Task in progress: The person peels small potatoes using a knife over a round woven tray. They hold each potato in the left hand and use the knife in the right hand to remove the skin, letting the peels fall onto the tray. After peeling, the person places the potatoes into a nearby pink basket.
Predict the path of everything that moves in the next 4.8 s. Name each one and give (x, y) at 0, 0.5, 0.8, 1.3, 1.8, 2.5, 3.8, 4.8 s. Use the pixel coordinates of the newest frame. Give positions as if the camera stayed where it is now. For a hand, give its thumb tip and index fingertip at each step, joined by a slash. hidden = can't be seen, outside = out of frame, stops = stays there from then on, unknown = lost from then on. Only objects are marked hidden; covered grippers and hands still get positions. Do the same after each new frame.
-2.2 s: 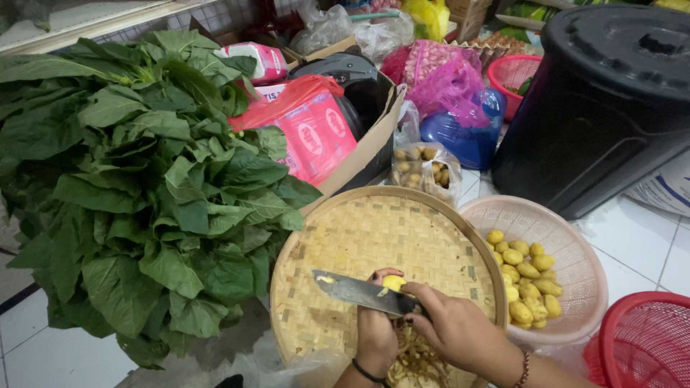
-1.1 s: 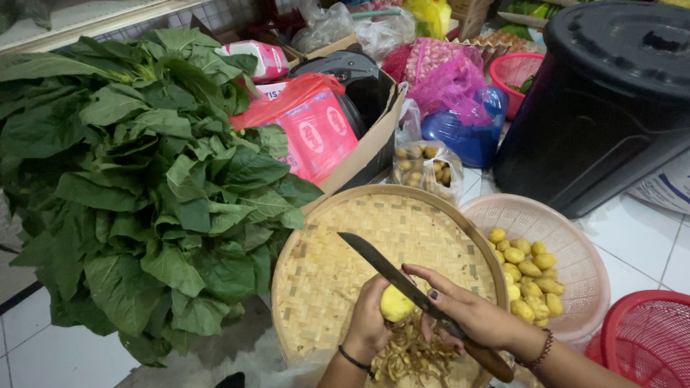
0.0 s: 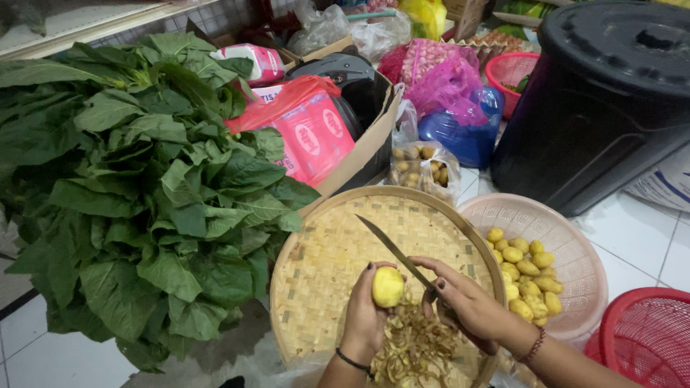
large kitchen knife with wooden handle: (418, 275) (385, 306) stops
left hand: (369, 268)/(390, 268) (362, 272)/(377, 272) (363, 274)/(379, 275) (372, 282)/(379, 276) (376, 287)/(385, 279) (366, 280)/(377, 276) (363, 275)/(383, 278) (369, 271)/(392, 275)
right hand: (434, 281)/(411, 257) (405, 323)/(403, 287) (403, 324)/(400, 290) (402, 324)/(405, 292) (403, 322)/(409, 293) (402, 324)/(404, 287) (408, 322)/(406, 292) (413, 319)/(408, 285)

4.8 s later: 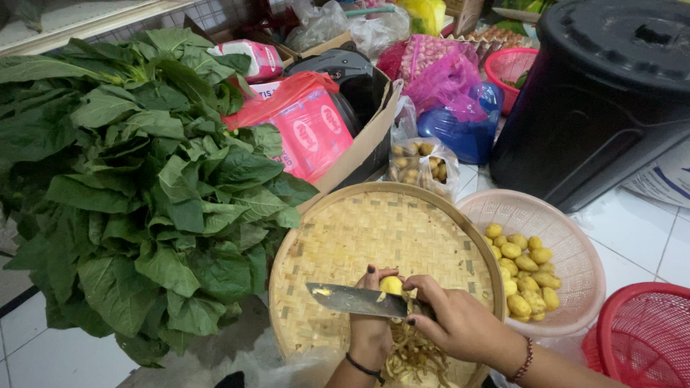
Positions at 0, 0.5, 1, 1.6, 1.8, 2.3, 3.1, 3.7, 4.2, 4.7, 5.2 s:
large kitchen knife with wooden handle: (390, 305) (390, 294) (388, 305) (383, 301) (381, 297) (381, 307) (379, 309) (376, 309) (379, 305) (377, 308) (381, 302)
small yellow potato: (390, 288) (398, 298) (385, 286) (384, 286) (384, 285) (381, 283) (377, 284) (373, 284) (376, 284) stops
left hand: (368, 270)/(391, 274) (382, 282)/(396, 278) (367, 272)/(377, 272) (373, 277)/(375, 274) (372, 277)/(376, 274) (368, 278)/(378, 273) (351, 274)/(374, 272) (344, 277)/(370, 273) (352, 278)/(378, 275) (350, 278)/(376, 274) (355, 281)/(379, 275)
right hand: (413, 319)/(408, 284) (414, 310)/(416, 289) (408, 322)/(402, 282) (400, 320)/(398, 289) (400, 316)/(397, 290) (399, 327)/(397, 286) (401, 327)/(397, 285) (398, 330)/(391, 290) (400, 323)/(397, 287) (400, 328)/(394, 287) (401, 321)/(400, 288)

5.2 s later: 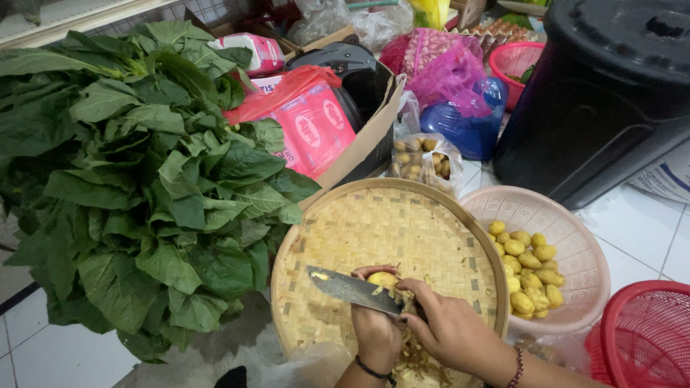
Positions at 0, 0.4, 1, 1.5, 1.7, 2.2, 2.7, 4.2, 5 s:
large kitchen knife with wooden handle: (383, 300) (384, 296) (386, 297) (387, 300) (385, 301) (399, 290) (390, 303) (412, 278) (394, 307)
left hand: (357, 279)/(382, 273) (365, 277)/(389, 275) (361, 274)/(393, 277) (368, 274)/(392, 282) (367, 274)/(390, 283) (358, 271)/(384, 271) (359, 269)/(387, 271) (370, 265)/(391, 253) (371, 263)/(396, 274)
right hand: (403, 319)/(403, 286) (407, 317)/(409, 289) (407, 316)/(411, 287) (410, 318)/(409, 286) (410, 319)/(412, 291) (422, 307)/(419, 281) (407, 320)/(405, 281) (433, 295)/(423, 263) (415, 323)/(411, 283)

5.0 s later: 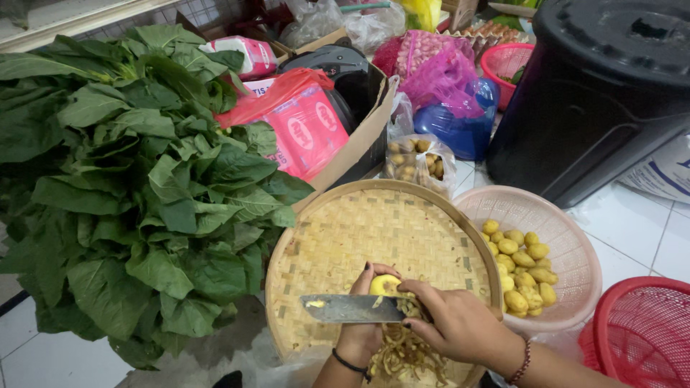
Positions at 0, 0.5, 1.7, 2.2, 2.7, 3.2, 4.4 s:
large kitchen knife with wooden handle: (388, 309) (387, 308) (386, 314) (388, 304) (380, 302) (378, 300) (404, 277)
left hand: (365, 265)/(390, 276) (375, 271)/(396, 284) (397, 283)/(405, 286) (360, 268)/(380, 266) (364, 278)/(381, 267) (371, 289)/(378, 271) (369, 273)/(389, 274)
right hand: (409, 324)/(404, 285) (409, 324)/(410, 292) (408, 329)/(408, 296) (413, 322)/(402, 284) (403, 323)/(395, 284) (399, 322)/(394, 288) (421, 290)/(412, 282)

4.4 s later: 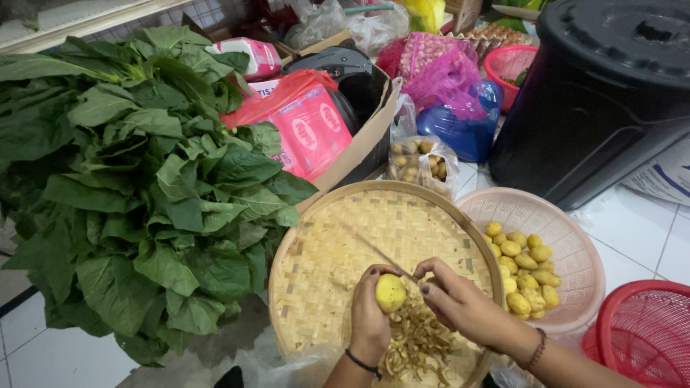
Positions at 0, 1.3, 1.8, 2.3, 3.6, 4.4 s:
large kitchen knife with wooden handle: (408, 276) (396, 289) (423, 300) (423, 308) (440, 301) (437, 304)
small yellow potato: (390, 292) (393, 293) (357, 283) (351, 281) (358, 292) (371, 288)
left hand: (373, 272)/(393, 273) (378, 273)/(401, 272) (344, 263)/(364, 261) (338, 265)/(356, 266) (352, 268)/(369, 280) (357, 275)/(375, 267)
right hand: (424, 289)/(416, 281) (414, 305)/(401, 279) (445, 316)/(438, 288) (448, 324)/(426, 297) (461, 319)/(439, 287) (454, 320)/(435, 293)

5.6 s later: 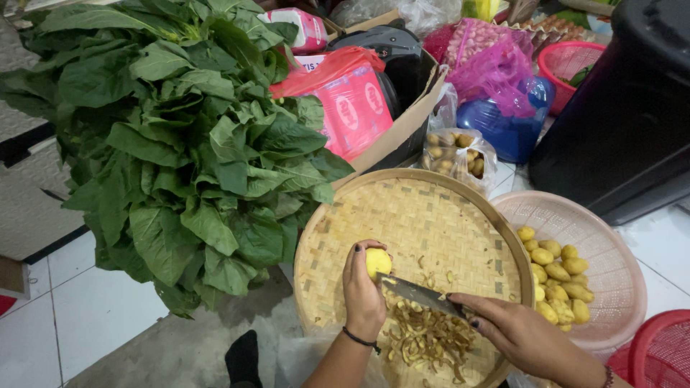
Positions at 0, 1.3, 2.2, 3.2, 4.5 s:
large kitchen knife with wooden handle: (450, 307) (471, 300) (455, 315) (509, 282) (496, 300)
small yellow potato: (377, 264) (395, 286) (417, 289) (688, 268) (688, 268)
left hand: (358, 247)/(377, 247) (391, 258)/(409, 274) (409, 281)/(414, 268) (506, 248)/(509, 242) (457, 367)/(447, 348)
right hand: (474, 323)/(448, 294) (493, 320)/(467, 285) (464, 335)/(450, 312) (527, 290)/(516, 277) (501, 315)/(496, 310)

